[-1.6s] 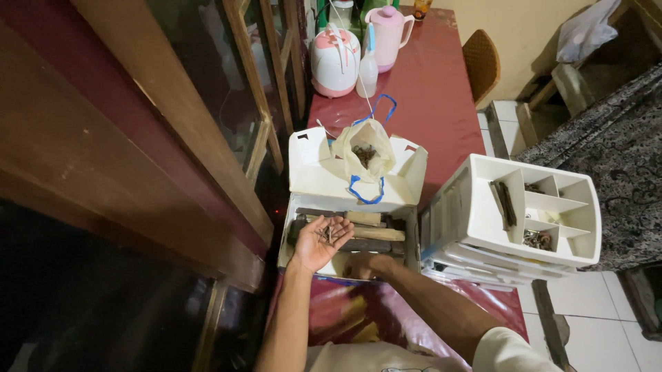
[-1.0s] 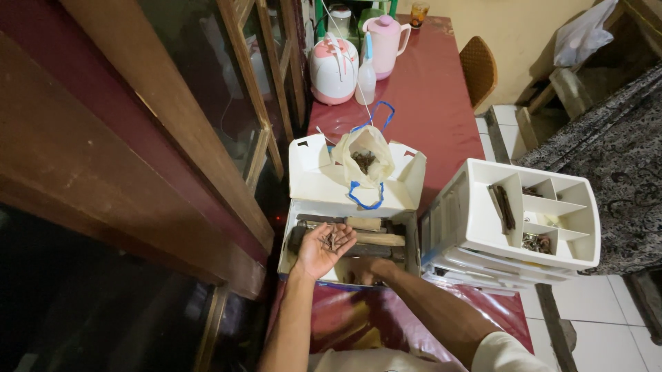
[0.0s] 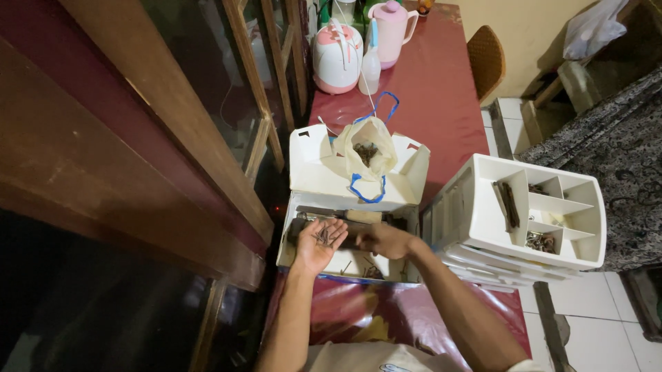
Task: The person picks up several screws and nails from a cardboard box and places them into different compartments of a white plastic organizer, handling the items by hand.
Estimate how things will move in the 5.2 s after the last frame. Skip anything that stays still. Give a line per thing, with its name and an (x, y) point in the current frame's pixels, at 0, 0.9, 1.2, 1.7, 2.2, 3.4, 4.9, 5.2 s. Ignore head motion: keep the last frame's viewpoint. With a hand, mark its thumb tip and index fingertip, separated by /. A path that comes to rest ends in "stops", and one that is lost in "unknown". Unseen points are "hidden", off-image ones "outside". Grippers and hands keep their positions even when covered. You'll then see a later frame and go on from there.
handful of rusty nails and screws: (324, 238) (364, 234) (368, 234) (371, 234) (370, 233) (375, 235) (386, 237) (388, 236)
small metal screw: hidden hidden hidden hidden hidden hidden (513, 234) (528, 233)
left hand: (317, 219)/(332, 221) (354, 216)/(379, 201) (361, 211)/(388, 195) (363, 211)/(392, 197) (360, 211)/(390, 198) (367, 212)/(395, 196) (373, 210)/(401, 195) (374, 208)/(404, 194)
right hand: (365, 247)/(361, 247) (401, 232)/(391, 217) (393, 241)/(388, 225) (396, 239)/(397, 230) (411, 211)/(412, 209) (403, 231)/(406, 230) (512, 239)/(516, 235) (534, 238)/(541, 232)

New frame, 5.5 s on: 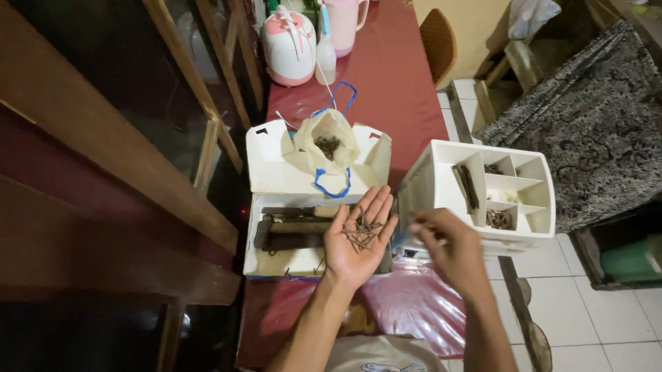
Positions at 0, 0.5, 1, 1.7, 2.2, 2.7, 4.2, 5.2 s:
handful of rusty nails and screws: (362, 234) (361, 234) (364, 236) (362, 240) (365, 236) (363, 234) (327, 229) (326, 229)
long metal nail: hidden (383, 226) (382, 234) (379, 231) (450, 209) (511, 161) hidden hidden
roofing nail with round head: hidden hidden hidden (366, 227) (365, 228) (365, 225) (325, 217) (333, 142)
left hand: (344, 204)/(376, 187) (345, 206)/(378, 191) (348, 206)/(380, 190) (347, 207)/(380, 194) (348, 209)/(380, 196) (348, 205)/(380, 192) (305, 204)/(330, 183) (304, 204)/(330, 182)
right hand: (416, 228)/(414, 213) (397, 230)/(395, 222) (391, 238)/(392, 230) (388, 236)/(394, 232) (458, 216)/(460, 211) (521, 170)/(528, 168) (346, 180)/(343, 171) (341, 138)/(348, 128)

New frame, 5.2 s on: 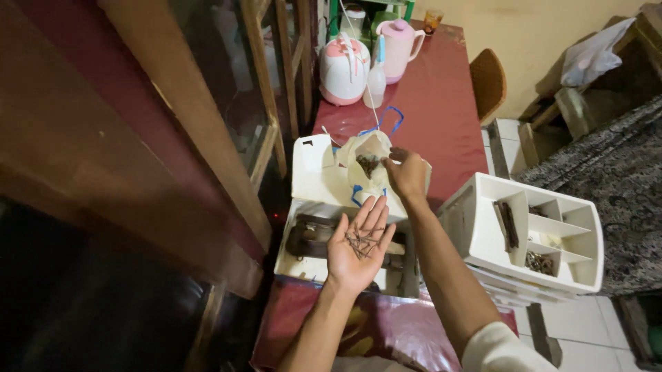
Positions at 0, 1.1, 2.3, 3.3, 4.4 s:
handful of rusty nails and screws: (362, 242) (368, 248) (382, 245) (389, 246) (429, 256)
left hand: (344, 214)/(372, 197) (347, 218)/(382, 206) (360, 212)/(401, 200) (358, 211)/(406, 198) (397, 221)/(454, 213)
right hand: (386, 157)/(394, 148) (396, 162)/(397, 157) (395, 246)/(393, 234) (418, 244)/(417, 227) (448, 263)/(442, 247)

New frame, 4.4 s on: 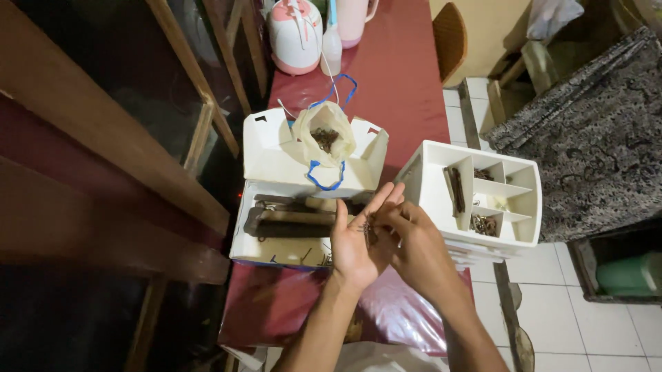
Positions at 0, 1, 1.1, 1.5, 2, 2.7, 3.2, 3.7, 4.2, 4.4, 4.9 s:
handful of rusty nails and screws: (368, 230) (315, 207) (326, 208) (336, 218) (331, 218) (325, 221) (315, 204) (321, 208) (310, 213) (310, 209) (315, 214)
left hand: (336, 198)/(391, 185) (290, 176)/(323, 156) (297, 177)/(342, 161) (310, 181)/(356, 175) (313, 184)/(353, 177) (306, 191)/(340, 177) (293, 174)/(326, 155) (300, 178)/(333, 160) (291, 183)/(320, 163) (288, 185)/(318, 165) (287, 183)/(319, 160)
right hand: (383, 236)/(377, 221) (346, 168)/(342, 158) (354, 194)/(341, 178) (352, 208)/(341, 190) (358, 212)/(349, 189) (349, 153)/(350, 145) (342, 202)/(338, 192) (340, 209)/(343, 202) (345, 162)/(350, 161) (333, 132)/(338, 120) (328, 220)/(320, 207)

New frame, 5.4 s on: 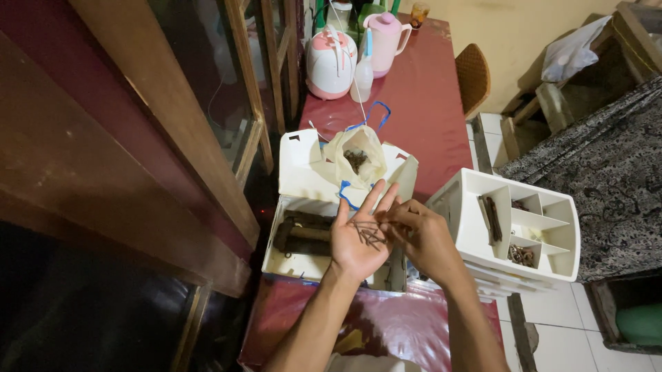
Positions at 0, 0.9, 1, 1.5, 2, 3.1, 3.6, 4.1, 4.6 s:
handful of rusty nails and screws: (369, 236) (367, 234) (369, 235) (371, 237) (371, 236) (359, 230) (349, 232) (358, 237) (373, 234)
left hand: (340, 198)/(383, 180) (334, 192)/(381, 176) (336, 199)/(383, 187) (341, 198)/(393, 192) (342, 197)/(395, 190) (324, 193)/(370, 179) (313, 197)/(356, 178) (324, 203)/(366, 180) (353, 205)/(394, 190)
right hand: (385, 230)/(381, 217) (390, 228)/(389, 217) (390, 231)/(386, 221) (388, 244)/(369, 223) (389, 233)/(390, 221) (375, 218)/(376, 212) (369, 158)/(375, 148) (356, 243)/(367, 217) (384, 245)/(385, 233)

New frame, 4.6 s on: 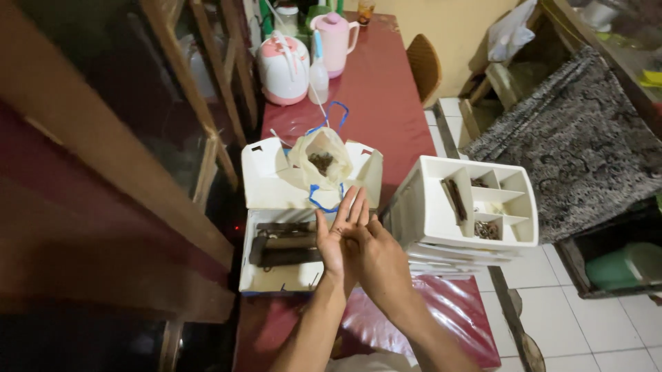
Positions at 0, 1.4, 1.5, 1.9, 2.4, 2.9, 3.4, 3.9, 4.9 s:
handful of rusty nails and screws: (344, 234) (436, 188) (467, 173) (479, 170) (480, 180) stops
left hand: (316, 209)/(355, 188) (351, 211)/(388, 203) (340, 211)/(376, 201) (293, 204)/(314, 201) (293, 276)/(293, 280) (313, 275)/(313, 277) (309, 270)/(312, 270) (304, 271)/(306, 275) (312, 253)/(314, 258)
right hand: (350, 244)/(350, 232) (437, 194)/(433, 190) (471, 175)/(468, 174) (474, 172)/(478, 160) (348, 271)/(348, 271) (354, 273)/(349, 273) (332, 279)/(342, 277) (338, 256)/(339, 256) (335, 271)/(334, 264)

